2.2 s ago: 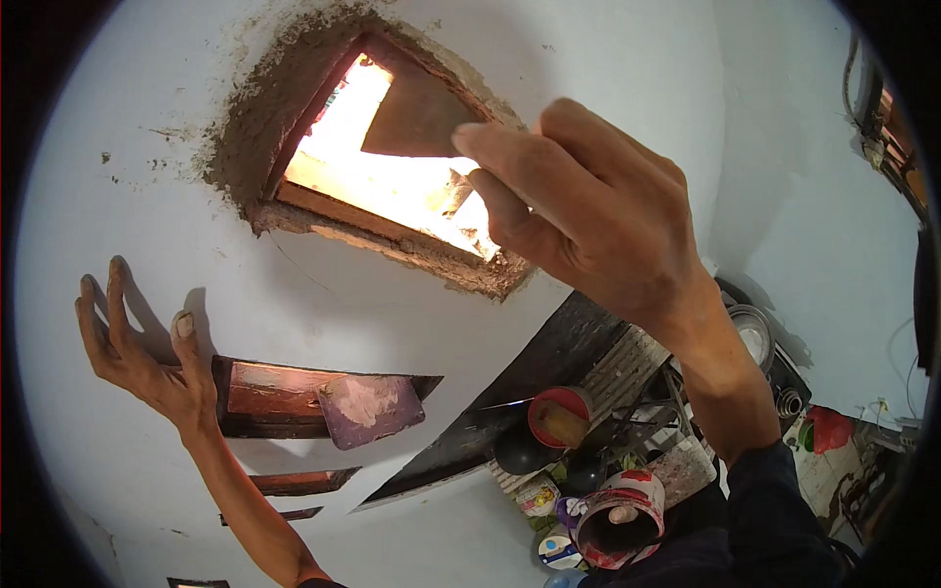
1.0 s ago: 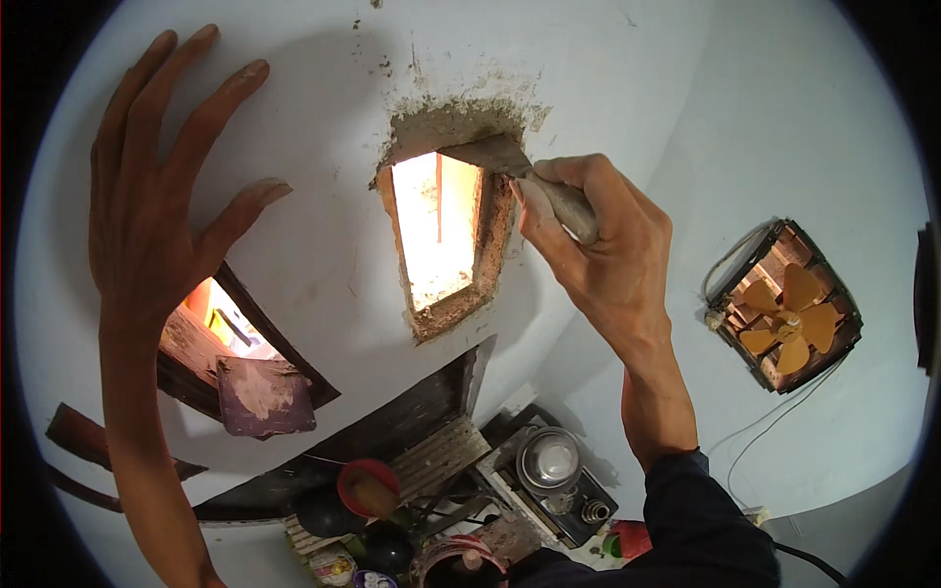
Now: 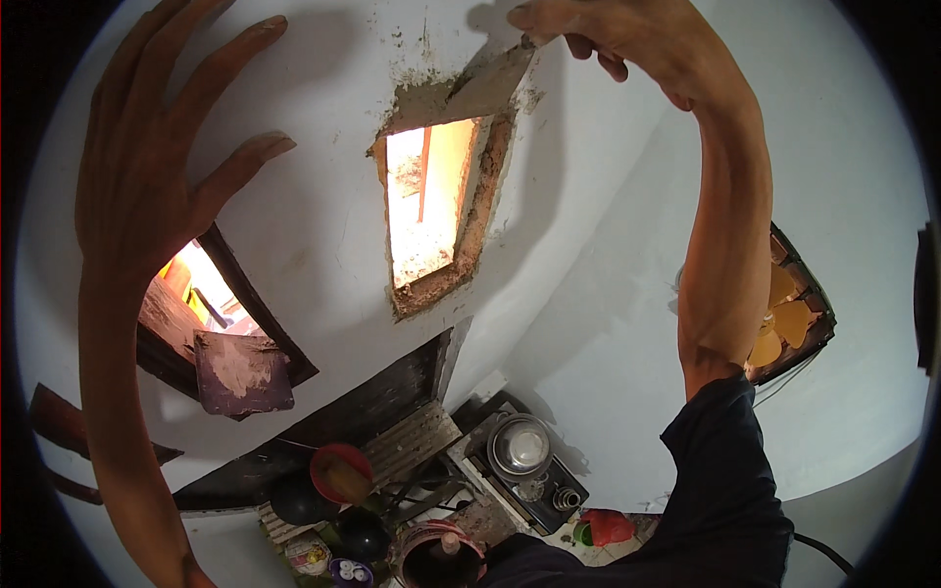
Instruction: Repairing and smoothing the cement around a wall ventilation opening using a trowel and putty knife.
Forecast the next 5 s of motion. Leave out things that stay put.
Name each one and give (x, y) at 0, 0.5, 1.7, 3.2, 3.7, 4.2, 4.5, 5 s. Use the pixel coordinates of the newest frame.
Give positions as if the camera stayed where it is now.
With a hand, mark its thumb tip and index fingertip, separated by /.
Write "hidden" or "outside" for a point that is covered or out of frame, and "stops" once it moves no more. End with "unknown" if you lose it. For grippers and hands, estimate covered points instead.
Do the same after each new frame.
putty knife with triangular blade: (507, 62) (515, 103) (535, 14) (528, 52) (514, 42) (555, 38) (591, 15) (581, 177)
left hand: (233, 131)/(259, 35) (257, 132)/(256, 41) (265, 127)/(240, 46) (237, 131)/(245, 46) (231, 125)/(252, 37) (225, 122)/(257, 37) (224, 114)/(258, 32) (235, 124)/(259, 32)
right hand: (518, 16)/(553, 19) (533, 87)/(564, 81) outside (550, 3)/(584, 14) outside/(564, 7) outside/(616, 7) outside/(648, 9) (612, 204)/(598, 206)

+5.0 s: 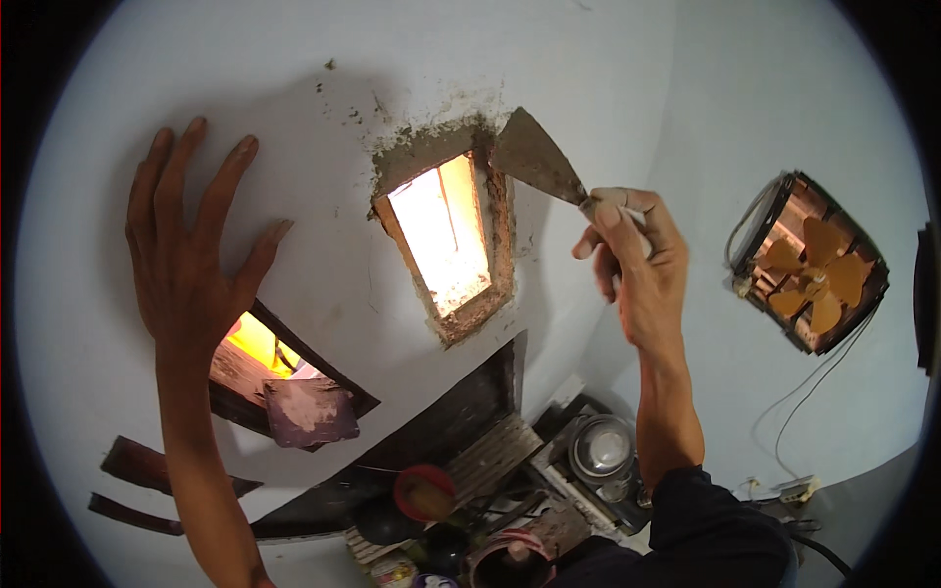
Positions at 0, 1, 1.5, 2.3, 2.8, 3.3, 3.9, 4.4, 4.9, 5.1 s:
putty knife with triangular blade: (570, 188) (361, 198) (508, 297) (490, 385) (464, 267) (430, 216) (443, 256) (489, 506) (475, 548) hidden
left hand: (255, 215)/(245, 145) (267, 211)/(260, 139) (256, 214)/(248, 146) (234, 214)/(207, 140) (235, 215)/(205, 139) stops
right hand: (604, 209)/(596, 211) (362, 237)/(405, 266) (551, 322)/(518, 312) (507, 404)/(492, 395) (477, 299)/(477, 278) (439, 247)/(438, 234) (453, 289)/(451, 269) (522, 495)/(504, 487) (506, 564)/(490, 558) (459, 384)/(454, 332)

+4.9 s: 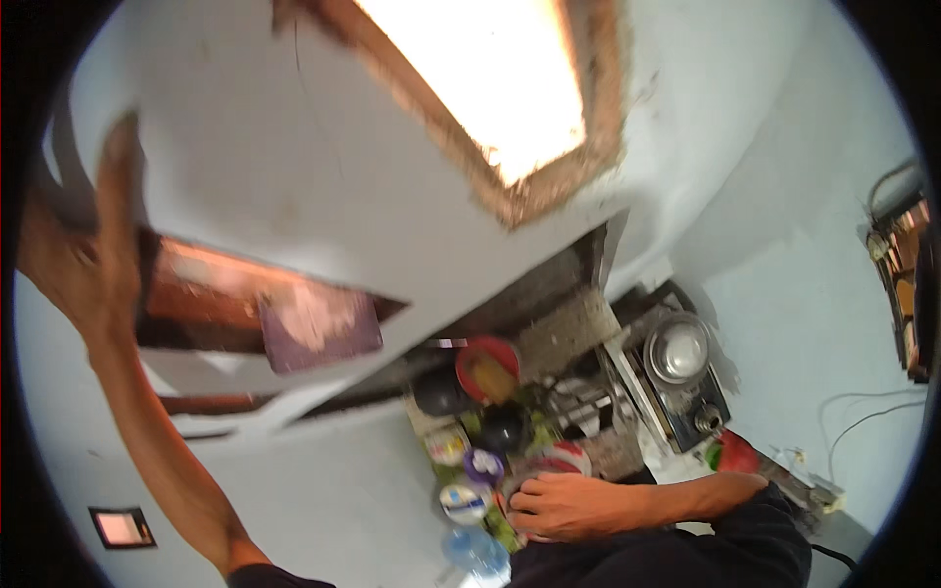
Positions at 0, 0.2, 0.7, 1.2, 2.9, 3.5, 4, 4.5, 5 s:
right hand: (542, 513)/(526, 503) (510, 318)/(509, 222) (360, 3)/outside (366, 7)/outside (344, 21)/outside (357, 102)/outside (302, 130)/outside (294, 148)/(309, 5) (294, 150)/(279, 3)

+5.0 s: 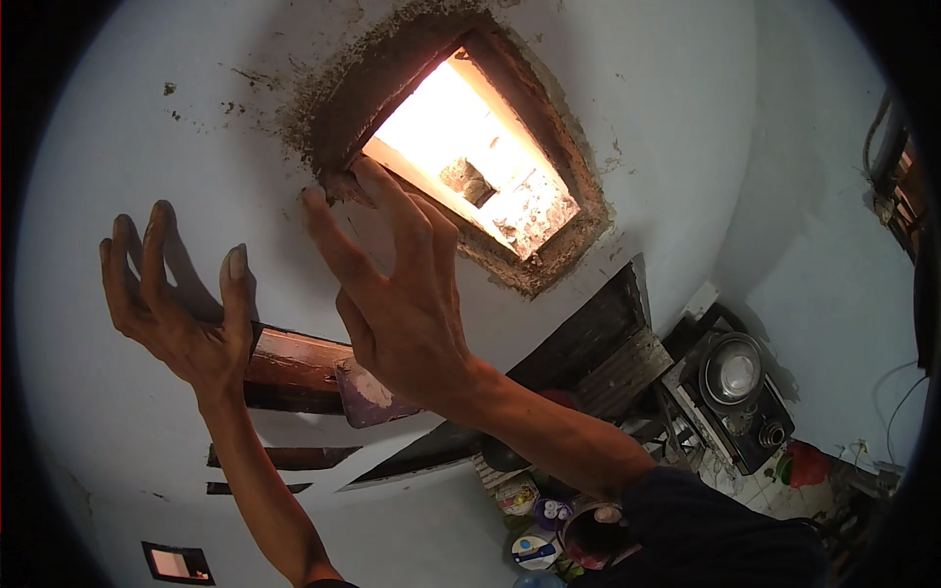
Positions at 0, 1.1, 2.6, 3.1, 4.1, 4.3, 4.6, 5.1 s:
right hand: (358, 272)/(327, 185) (391, 245)/(407, 152) (383, 195)/(398, 106) (393, 186)/(412, 98) (494, 135)/(477, 74) (487, 122)/(473, 57) (460, 130)/(456, 59) (398, 211)/(379, 138)

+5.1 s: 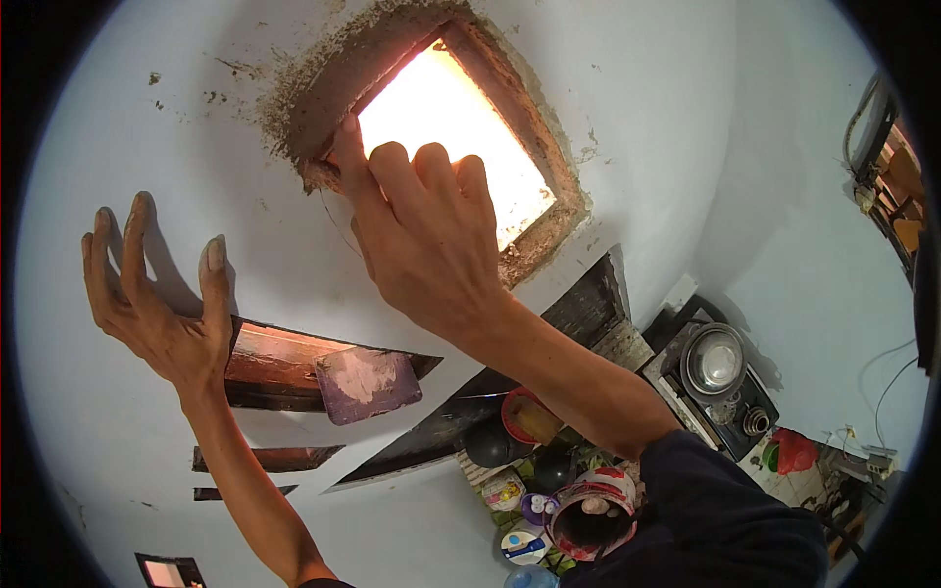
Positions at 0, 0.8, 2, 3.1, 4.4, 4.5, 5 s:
cement trowel with wooden handle: (595, 506) (595, 506) (595, 506) (584, 525) (557, 564) (543, 576) (501, 566)
left hand: (212, 237)/(144, 199) (213, 238)/(143, 199) (267, 355)/(216, 317) (571, 553)/(565, 549) outside outside (505, 586)/(494, 576)
right hand: (373, 201)/(354, 127) (405, 252)/(425, 242) (606, 481)/(608, 460) (604, 537)/(584, 532) (618, 508)/(611, 497) (617, 512)/(614, 500) (581, 532)/(582, 524)

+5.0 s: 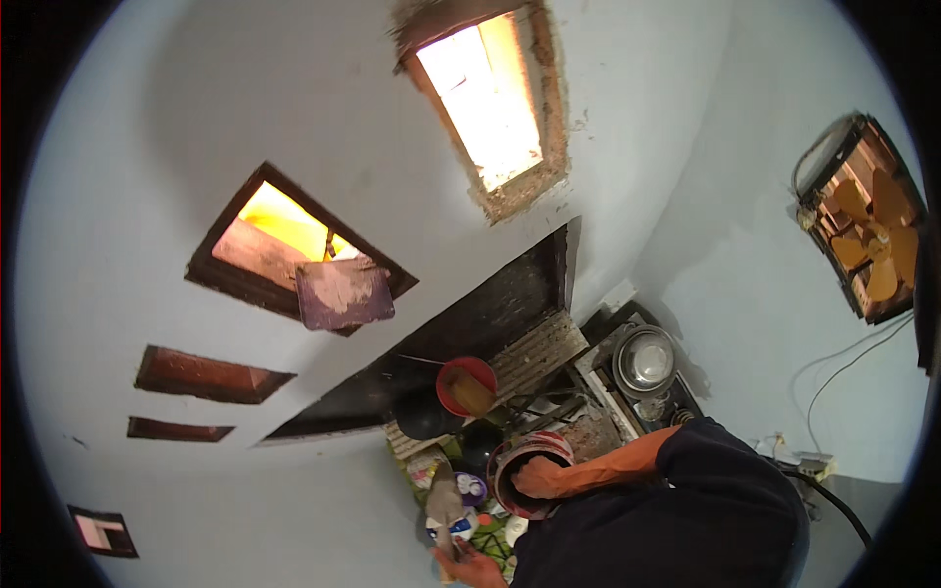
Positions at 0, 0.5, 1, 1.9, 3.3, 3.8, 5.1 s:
putty knife with triangular blade: hidden hidden hidden (560, 454) (575, 401) (558, 418) (527, 439)
cement trowel with wooden handle: (444, 522) (459, 484) (458, 494) (498, 517) (467, 492) (471, 491) (454, 457)
left hand: (448, 543)/(436, 533) (450, 523)/(461, 511) (438, 533)/(442, 521) (442, 543)/(458, 540) (401, 544)/(416, 533) (400, 539)/(414, 530) (430, 532)/(426, 504)
right hand: (524, 493)/(524, 486) (529, 488)/(527, 484) (544, 485)/(544, 476) (573, 436)/(568, 448) (589, 420)/(587, 399) (571, 419)/(570, 421) (547, 462)/(539, 446)

